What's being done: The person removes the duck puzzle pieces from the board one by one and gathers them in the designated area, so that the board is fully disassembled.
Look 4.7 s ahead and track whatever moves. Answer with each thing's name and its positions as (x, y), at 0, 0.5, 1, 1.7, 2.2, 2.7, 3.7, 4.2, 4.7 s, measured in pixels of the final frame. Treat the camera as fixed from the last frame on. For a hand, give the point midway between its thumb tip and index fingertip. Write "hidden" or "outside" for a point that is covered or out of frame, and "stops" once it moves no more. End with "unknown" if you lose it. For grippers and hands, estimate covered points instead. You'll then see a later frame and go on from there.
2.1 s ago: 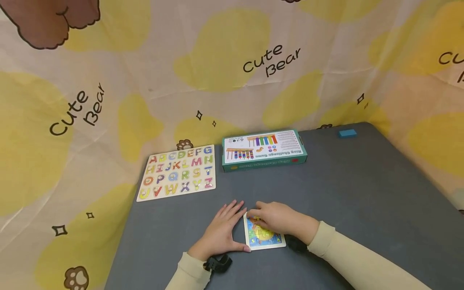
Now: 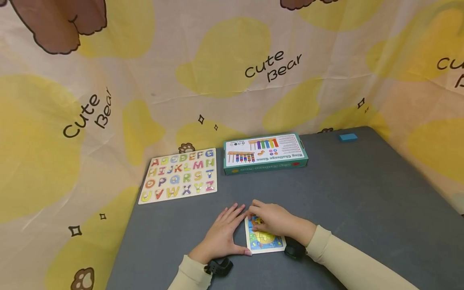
blue corner puzzle piece with orange beak: (253, 221) (257, 219) (281, 189) (289, 187) stops
right hand: (246, 225) (251, 224) (279, 189) (287, 186) (288, 186) (269, 187) (253, 227) (251, 223) (252, 223)

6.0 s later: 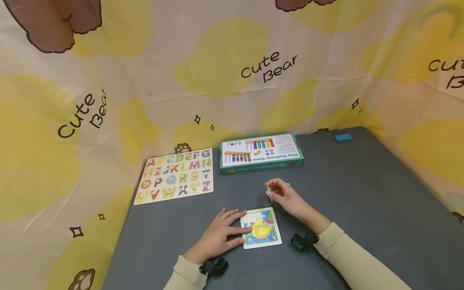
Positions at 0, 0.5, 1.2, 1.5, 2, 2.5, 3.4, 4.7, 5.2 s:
yellow duck head puzzle piece: (270, 191) (291, 181) (302, 184) stops
blue and green corner puzzle piece: (267, 215) (267, 215) (267, 215) (267, 215) (267, 215) (267, 216) (266, 217) (271, 210) (296, 188)
right hand: (264, 190) (287, 182) (298, 186) (299, 186) (280, 193) (259, 221) (260, 223) (266, 214) (288, 191)

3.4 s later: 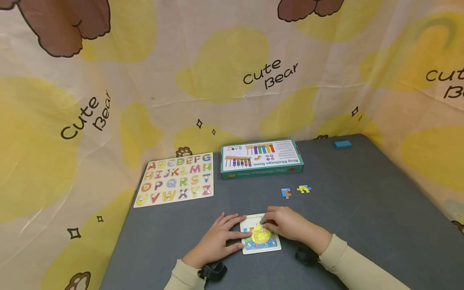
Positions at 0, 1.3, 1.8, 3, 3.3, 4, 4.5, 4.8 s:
blue and green corner puzzle piece: (266, 222) (271, 215) (296, 193) (317, 185) stops
right hand: (260, 227) (266, 219) (288, 196) (312, 186) (314, 186) (289, 189) (273, 205) (268, 209)

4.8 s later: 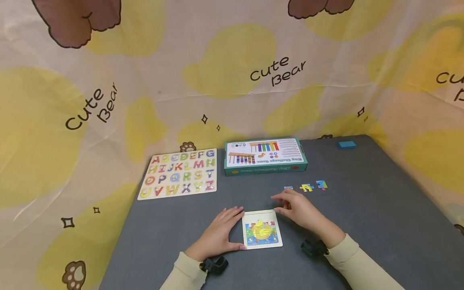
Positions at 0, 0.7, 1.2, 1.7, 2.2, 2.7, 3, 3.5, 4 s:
blue and yellow edge puzzle piece: (251, 229) (251, 229) (251, 229) (251, 229) (253, 228) (253, 225) (270, 207) (288, 205) (291, 207)
right hand: (271, 207) (248, 227) (246, 234) (247, 233) (249, 230) (254, 224) (271, 208) (287, 206) (289, 209)

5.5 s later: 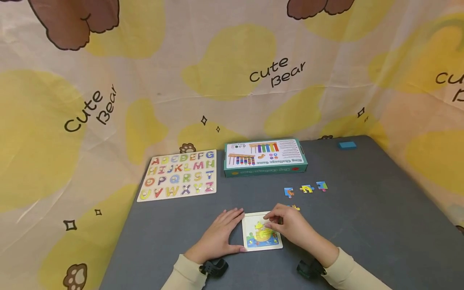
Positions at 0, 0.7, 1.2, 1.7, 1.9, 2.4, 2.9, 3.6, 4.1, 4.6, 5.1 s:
yellow duck body puzzle piece: (262, 230) (262, 230) (262, 230) (262, 230) (262, 230) (261, 228) (261, 228) (261, 226) (268, 215) (295, 201) (309, 203)
right hand: (262, 225) (254, 234) (255, 226) (255, 231) (255, 232) (254, 230) (255, 232) (257, 226) (266, 215) (294, 200) (308, 202)

